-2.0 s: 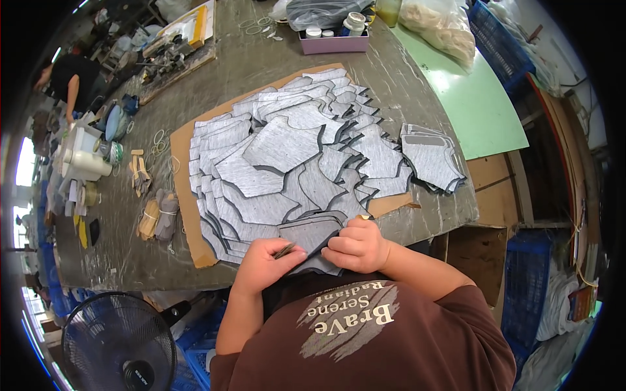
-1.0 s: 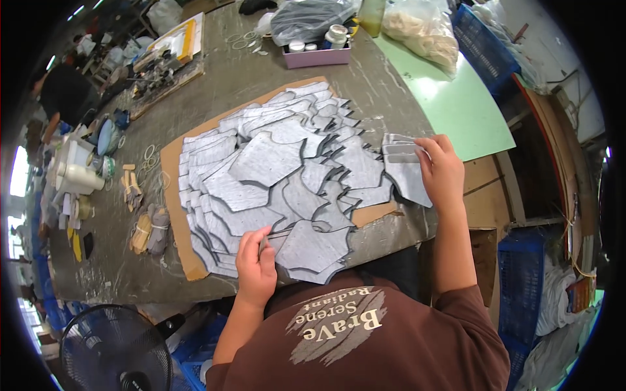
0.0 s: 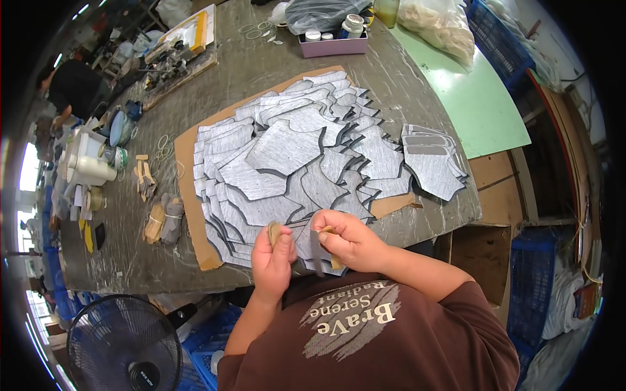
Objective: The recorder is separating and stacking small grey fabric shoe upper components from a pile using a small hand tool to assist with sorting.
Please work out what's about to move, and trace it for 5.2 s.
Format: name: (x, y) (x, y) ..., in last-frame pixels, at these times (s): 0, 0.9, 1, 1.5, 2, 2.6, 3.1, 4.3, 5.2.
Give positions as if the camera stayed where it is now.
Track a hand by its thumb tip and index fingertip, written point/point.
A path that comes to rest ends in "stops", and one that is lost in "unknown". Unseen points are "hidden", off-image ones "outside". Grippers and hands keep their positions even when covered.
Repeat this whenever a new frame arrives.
grey fabric shoe panel: (309, 246) (309, 246) (309, 246) (309, 246) (309, 246) (309, 246) (321, 243) (433, 163) (433, 163)
bunch of grey adhesive strips with tan backing: (275, 234) (268, 241) (266, 239) (277, 242) (281, 241) (286, 240) (285, 254) (297, 237) (276, 237)
grey adhesive strip: (316, 250) (299, 228) (294, 222) (310, 229) (311, 228) (310, 226) (316, 228) (424, 142) (424, 142)
grey adhesive strip: hidden hidden hidden hidden hidden hidden hidden (309, 232) (321, 241)
tan backing paper scraps: (333, 256) hidden hidden hidden hidden hidden (352, 225) hidden (336, 250)
left hand: (290, 242)/(293, 226) (284, 244)/(284, 246) (281, 240)/(282, 241) (288, 245)/(289, 245) (291, 241)/(291, 239) (292, 241)/(290, 242) (297, 249)/(292, 249) (301, 244)/(301, 227) (290, 236)/(294, 231)
right hand: (317, 239)/(317, 241) (327, 249)/(323, 237) (330, 249)/(324, 236) (340, 248)/(324, 235) (340, 248)/(323, 236) (337, 247)/(328, 235) (337, 229)/(337, 204) (332, 233)/(329, 227) (324, 232)/(326, 239)

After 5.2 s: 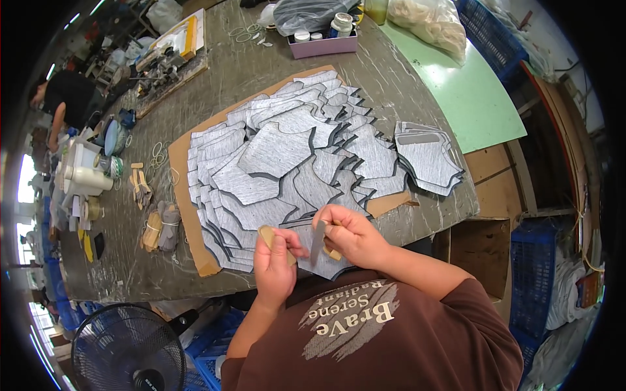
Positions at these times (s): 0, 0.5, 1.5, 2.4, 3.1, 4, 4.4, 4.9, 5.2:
grey fabric shoe panel: (321, 254) (321, 254) (321, 254) (321, 254) (322, 257) (422, 159) (429, 159) stops
bunch of grey adhesive strips with tan backing: (272, 240) (246, 243) (274, 229) (267, 244) (269, 237) (268, 238) (296, 246) (288, 241) (297, 256)
grey adhesive strip: (317, 243) (288, 230) (309, 229) (309, 238) (311, 242) (418, 137) stops
grey adhesive strip: hidden hidden hidden hidden hidden hidden (304, 238) (320, 254) (320, 245)
tan backing paper scraps: (333, 251) (360, 229) hidden hidden hidden hidden hidden (338, 258) (358, 247)
left hand: (285, 240)/(289, 234) (268, 242)/(263, 244) (285, 233)/(283, 231) (288, 246)/(280, 233) (280, 238)/(286, 240) (268, 248)/(275, 232) (303, 248)/(301, 229) (300, 247)/(306, 234) (309, 251)/(305, 249)
right hand: (319, 234)/(321, 241) (359, 209)/(364, 212) (333, 256)/(326, 245) (325, 247)/(327, 229) (335, 241)/(342, 232) (432, 151)/(431, 146) (312, 244)/(313, 244) (320, 242)/(322, 247) (353, 232)/(355, 233)

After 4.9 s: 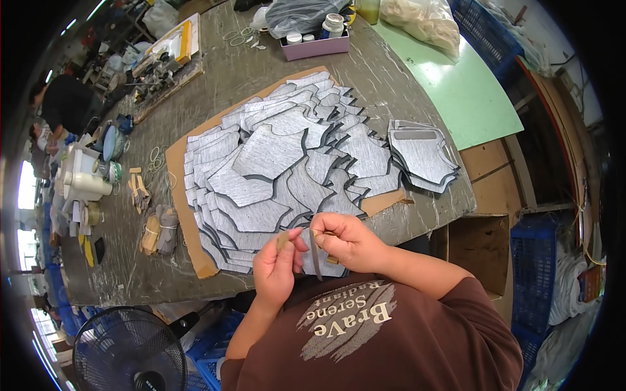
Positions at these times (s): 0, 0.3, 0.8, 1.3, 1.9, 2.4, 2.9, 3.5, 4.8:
grey fabric shoe panel: (319, 256) (319, 256) (319, 256) (319, 256) (319, 256) (329, 255) (385, 236) (426, 157) (426, 157)
bunch of grey adhesive strips with tan backing: (283, 241) (292, 257) (273, 249) (270, 246) (277, 243) (271, 254) (276, 246) (291, 244) (280, 262)
grey adhesive strip: (315, 254) (316, 246) (309, 235) (309, 235) (303, 234) (309, 241) (361, 219) (418, 138) (418, 138)
tan backing paper scraps: (333, 258) (353, 246) (482, 227) hidden hidden hidden hidden hidden hidden
left hand: (295, 248)/(301, 234) (304, 251)/(300, 249) (285, 249)/(283, 247) (282, 245)/(282, 244) (285, 243)/(282, 241) (289, 254)/(283, 251) (285, 243)/(282, 241) (294, 249)/(295, 232) (297, 256)/(293, 254)
right hand: (314, 242)/(316, 247) (347, 232)/(349, 233) (486, 230)/(490, 230) (466, 196)/(472, 188) (331, 267)/(317, 247) (327, 244)/(327, 234) (381, 216)/(382, 207) (336, 229)/(334, 223) (346, 223)/(351, 226)

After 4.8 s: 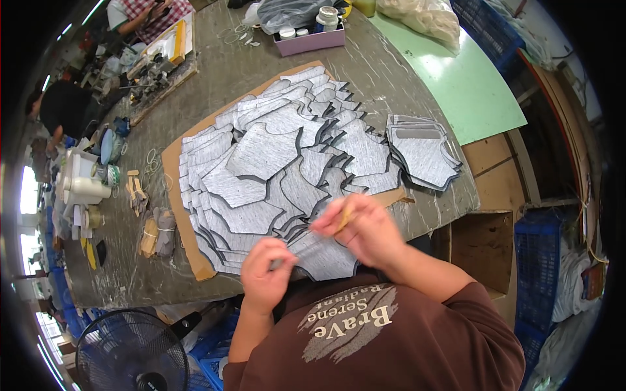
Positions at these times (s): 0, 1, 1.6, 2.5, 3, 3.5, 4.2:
grey fabric shoe panel: (323, 256) (323, 256) (323, 256) (328, 258) (410, 190) (421, 155) (421, 155)
bunch of grey adhesive strips with tan backing: (276, 264) (274, 252) (284, 253) (279, 257) (287, 253) (297, 241) (304, 247)
grey adhesive strip: (301, 246) (308, 239) (311, 236) (315, 246) (407, 168) (413, 132) (413, 132)
left hand: (293, 257)/(289, 256) (286, 252)/(286, 252) (285, 253)/(283, 250) (294, 253)/(292, 247) (295, 249)/(291, 246) (290, 254)/(296, 232) (309, 255)/(308, 234)
right hand: (343, 224)/(348, 227) (338, 259)/(334, 252) (336, 255)/(335, 245) (338, 248)/(341, 239) (425, 169)/(428, 163) (347, 227)/(344, 221) (315, 252)/(318, 251)

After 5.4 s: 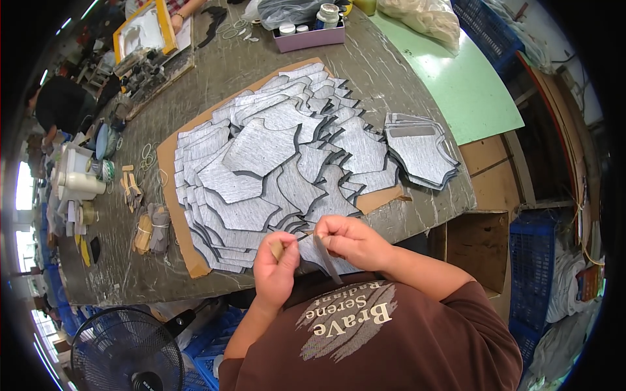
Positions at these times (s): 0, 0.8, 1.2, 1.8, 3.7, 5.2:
grey fabric shoe panel: (325, 256) (325, 256) (325, 256) (337, 254) (420, 163) (420, 163)
grey fabric shoe panel: (259, 148) (259, 148) (259, 148) (259, 148) (267, 141) (313, 197)
bunch of grey adhesive strips with tan backing: (277, 250) (285, 249) (287, 247) (293, 257) hidden hidden
grey adhesive strip: (327, 259) (323, 236) (321, 236) (329, 238) (409, 143) (409, 143)
left hand: (301, 252)/(298, 238) (301, 247)/(301, 247) (301, 245)/(302, 246) (304, 251)/(301, 251) outside (295, 245)/(294, 220)
right hand: (317, 245)/(321, 250) (348, 249)/(345, 243) (347, 249)/(346, 242) (350, 245)/(352, 229) (285, 147)/(308, 111) (332, 223)/(336, 215)

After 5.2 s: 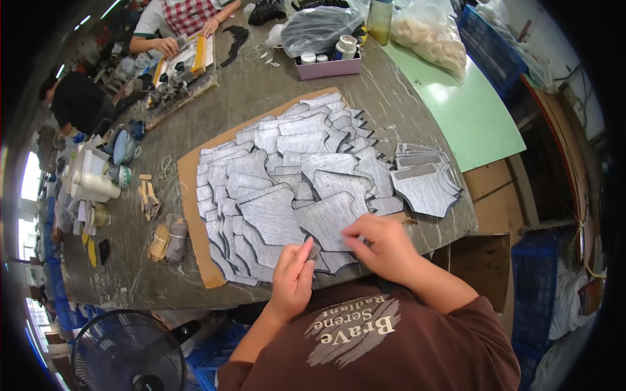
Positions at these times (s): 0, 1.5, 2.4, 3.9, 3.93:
grey fabric shoe panel: (330, 220) (330, 220) (330, 220) (423, 185) (426, 183)
grey adhesive strip: (307, 244) (329, 247) (317, 210) (420, 162) (421, 161)
left hand: (310, 262)/(309, 239) (323, 253)/(317, 250) (296, 216)/(296, 215) (289, 240)/(285, 236) (286, 243)/(282, 240)
right hand: (345, 243)/(348, 236) (347, 237)/(351, 240) (337, 239)/(332, 228) (442, 159)/(439, 153) (449, 155)/(446, 149)

